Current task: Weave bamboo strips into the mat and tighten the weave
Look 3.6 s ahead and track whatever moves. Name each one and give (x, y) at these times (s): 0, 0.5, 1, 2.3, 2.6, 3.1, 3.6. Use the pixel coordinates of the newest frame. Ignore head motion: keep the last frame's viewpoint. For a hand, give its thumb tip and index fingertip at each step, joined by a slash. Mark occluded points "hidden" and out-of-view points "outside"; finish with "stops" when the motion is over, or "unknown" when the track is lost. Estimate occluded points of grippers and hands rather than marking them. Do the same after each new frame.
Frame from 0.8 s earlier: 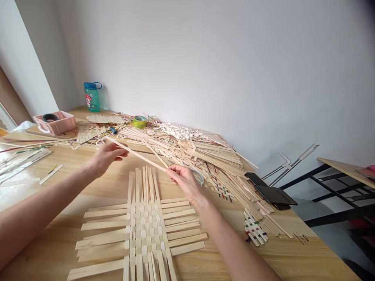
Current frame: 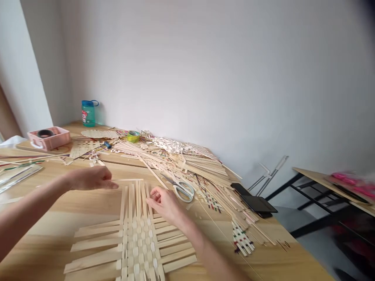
woven bamboo mat: (139, 244) (138, 234) (137, 236) (142, 247) (142, 246) (142, 246) (143, 242)
flat bamboo strip: (116, 180) (128, 182) (129, 185) (135, 184) (128, 185) (126, 186) (129, 181)
left hand: (121, 185)/(101, 187) (135, 188)/(125, 195) (139, 193)/(131, 189) (143, 194)/(137, 192) (144, 193)/(136, 193) (139, 193)/(128, 195) (140, 189)/(124, 188)
right hand: (146, 200)/(150, 198) (146, 196)/(153, 184) (149, 196)/(149, 191) (148, 202)/(146, 197) (148, 201)/(145, 197) (148, 201)/(145, 193) (149, 198)/(145, 190)

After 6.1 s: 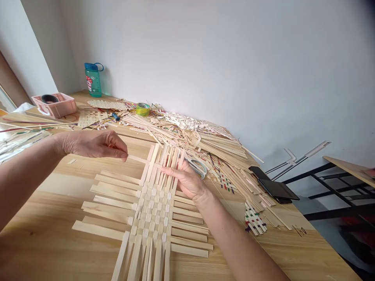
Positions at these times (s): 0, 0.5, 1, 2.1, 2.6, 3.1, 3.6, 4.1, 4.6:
woven bamboo mat: (154, 212) (153, 216) (152, 216) (151, 220) (151, 217) (142, 211) (142, 211) (143, 214) (143, 215)
flat bamboo strip: hidden hidden (126, 161) (130, 169) (136, 169) (132, 162) stops
right hand: (161, 169)/(157, 158) (161, 168)/(158, 163) (163, 165)/(160, 161) (161, 166)/(159, 163) (161, 166)/(159, 161) (161, 171)/(159, 166) (161, 171)/(158, 165) (159, 171)/(157, 168) (160, 168)/(157, 165)

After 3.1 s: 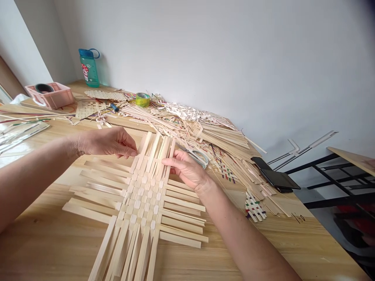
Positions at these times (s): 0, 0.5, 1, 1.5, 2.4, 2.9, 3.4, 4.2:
woven bamboo mat: (144, 200) (143, 200) (145, 202) (144, 203) (145, 207) (144, 208) (144, 206) (141, 206)

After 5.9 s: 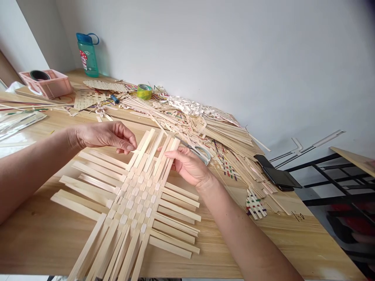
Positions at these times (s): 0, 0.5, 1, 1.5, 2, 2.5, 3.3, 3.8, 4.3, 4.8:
woven bamboo mat: (135, 200) (134, 200) (134, 201) (135, 201) (138, 207) (135, 205) (134, 201) (135, 202) (146, 201) (145, 200)
flat bamboo strip: (131, 150) (131, 150) (132, 151) (134, 151) (136, 157) (134, 156) (132, 154) (133, 155) (137, 154) (133, 154)
left hand: (132, 151)/(133, 152) (132, 151)/(133, 151) (132, 152)/(133, 153) (135, 151)/(135, 154) (138, 158)/(135, 158) (133, 154)/(130, 156) (130, 153)/(129, 155) (133, 155)/(130, 156) (138, 152)/(137, 154) (135, 154)/(131, 155)
right hand: (165, 153)/(158, 150) (164, 154)/(161, 149) (164, 153)/(160, 146) (164, 153)/(160, 147) (164, 152)/(161, 154) (161, 161)/(157, 158) (159, 157)/(158, 159) (160, 155)/(155, 159) (165, 147)/(161, 149) (164, 146)/(159, 150)

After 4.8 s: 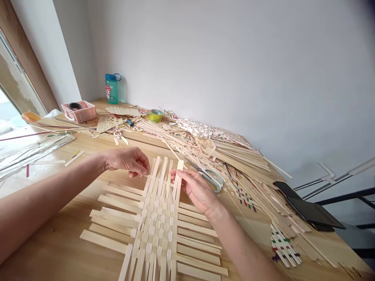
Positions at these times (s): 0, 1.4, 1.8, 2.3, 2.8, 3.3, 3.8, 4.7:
woven bamboo mat: (157, 226) (158, 211) (155, 213) (153, 213) (151, 212) (150, 216) (153, 216) (155, 211)
flat bamboo strip: (146, 176) (147, 172) (145, 171) (147, 171) (146, 169) (146, 172) (148, 171) (154, 172)
left hand: (148, 176)/(145, 176) (147, 174)/(146, 172) (147, 174)/(145, 173) (145, 172)/(142, 171) (143, 170)/(141, 170) (144, 171)/(142, 172) (145, 172)/(143, 172) (146, 169)/(146, 170)
right hand: (177, 170)/(172, 174) (173, 176)/(174, 176) (175, 173)/(178, 176) (175, 173)/(178, 175) (177, 174)/(177, 175) (175, 175)/(176, 174) (175, 176)/(177, 174) (179, 171)/(179, 172)

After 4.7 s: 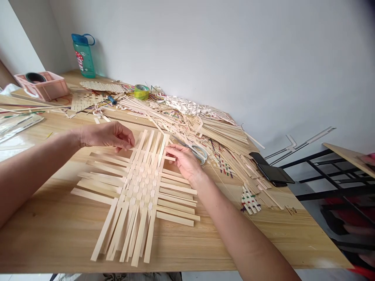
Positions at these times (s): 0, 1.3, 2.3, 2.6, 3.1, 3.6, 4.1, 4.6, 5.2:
woven bamboo mat: (141, 186) (139, 195) stops
flat bamboo strip: (139, 151) (130, 155) (152, 163) (154, 163) (155, 163) (157, 168) stops
left hand: (131, 148)/(131, 149) (145, 166)/(152, 165) (139, 182)/(149, 179) (140, 180)/(149, 181) (143, 172)/(153, 159) (142, 172)/(148, 165) (143, 171)/(146, 168) stops
right hand: (164, 147)/(165, 149) (162, 163)/(164, 164) (180, 177)/(182, 179) (171, 173)/(173, 176) (169, 170)/(172, 177) (168, 175)/(169, 181) (169, 175)/(169, 182) (169, 177)/(169, 184) (170, 177)/(170, 185)

